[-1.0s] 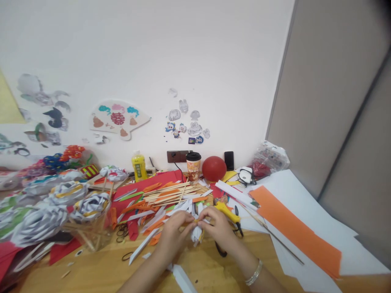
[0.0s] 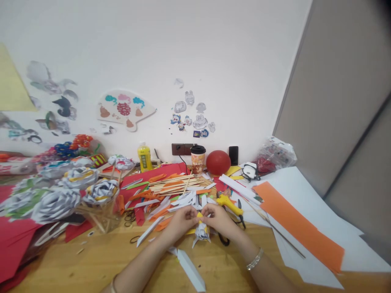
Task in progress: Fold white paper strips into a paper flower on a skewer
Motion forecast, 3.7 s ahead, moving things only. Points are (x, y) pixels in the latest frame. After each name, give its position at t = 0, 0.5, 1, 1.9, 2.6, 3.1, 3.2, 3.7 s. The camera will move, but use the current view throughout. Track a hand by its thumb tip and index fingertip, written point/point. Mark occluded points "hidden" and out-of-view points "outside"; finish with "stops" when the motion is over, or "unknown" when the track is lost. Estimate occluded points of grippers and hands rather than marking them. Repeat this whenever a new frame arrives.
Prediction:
left hand: (203, 218)/(197, 220) (200, 223)/(199, 221) (199, 222)/(200, 224) (203, 217)/(198, 219) (198, 211)/(193, 214) (199, 213)/(194, 215) (199, 214)/(195, 216) (197, 217)/(196, 217)
right hand: (200, 219)/(200, 217) (203, 220)/(201, 217) (205, 219)/(202, 219) (202, 219)/(200, 220) (196, 230)/(195, 218) (197, 228)/(195, 223) (198, 226)/(194, 222) (198, 227)/(195, 225)

